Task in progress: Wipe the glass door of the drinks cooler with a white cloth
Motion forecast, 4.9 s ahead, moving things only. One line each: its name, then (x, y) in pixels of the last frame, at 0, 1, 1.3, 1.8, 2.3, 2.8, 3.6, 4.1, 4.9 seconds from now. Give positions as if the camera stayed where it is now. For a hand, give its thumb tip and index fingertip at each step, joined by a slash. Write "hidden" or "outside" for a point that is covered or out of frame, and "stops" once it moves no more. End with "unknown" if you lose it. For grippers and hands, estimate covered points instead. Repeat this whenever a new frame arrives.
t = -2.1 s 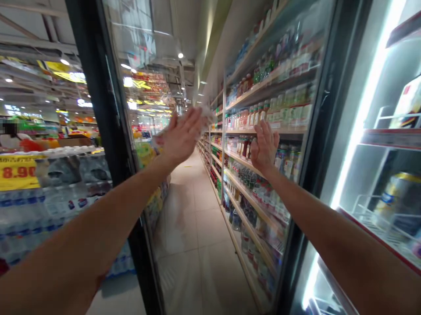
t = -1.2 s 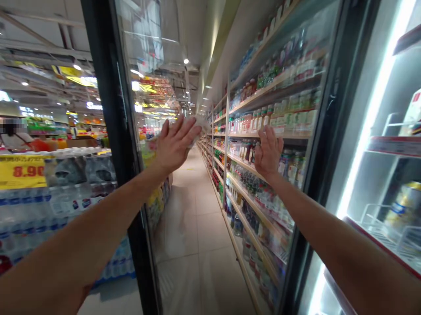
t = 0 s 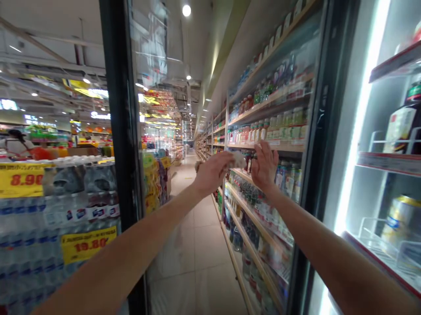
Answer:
white cloth: (233, 161) (217, 135) (212, 120) (222, 126) (232, 132) (242, 138) (240, 148) (300, 126) (279, 126)
left hand: (221, 165)/(231, 158) (216, 154)/(223, 138) (218, 147)/(223, 130) (209, 139)/(209, 123) (220, 145)/(227, 131) (236, 150)/(249, 137) (230, 159)/(227, 131) (222, 163)/(216, 135) (222, 162)/(216, 136)
right hand: (254, 160)/(254, 144) (255, 159)/(255, 144) (249, 162)/(254, 145) (251, 169)/(255, 150) (255, 170)/(258, 152) (265, 167)/(275, 150) (233, 151)/(237, 129) (283, 122)/(288, 107) (265, 139)/(266, 123)

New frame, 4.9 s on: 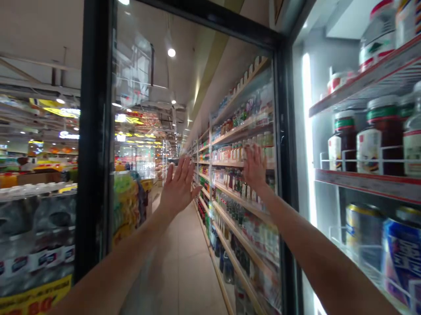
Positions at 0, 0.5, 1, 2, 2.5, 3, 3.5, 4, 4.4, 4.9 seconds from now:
white cloth: (251, 151) (251, 158) (230, 174) (239, 187) (252, 195) (227, 196) (209, 197) (241, 191) (249, 188) (253, 185)
left hand: (201, 186)/(194, 162) (198, 201)/(193, 178) (193, 201)/(193, 181) (181, 212)/(185, 193) (182, 212)/(185, 193) stops
right hand: (240, 161)/(240, 148) (238, 171)/(244, 157) (225, 192)/(228, 177) (228, 203)/(227, 189) (238, 206)/(240, 190) (221, 211)/(219, 195) (213, 212)/(207, 199) (236, 204)/(234, 190) (239, 202)/(240, 188) (245, 197)/(249, 184)

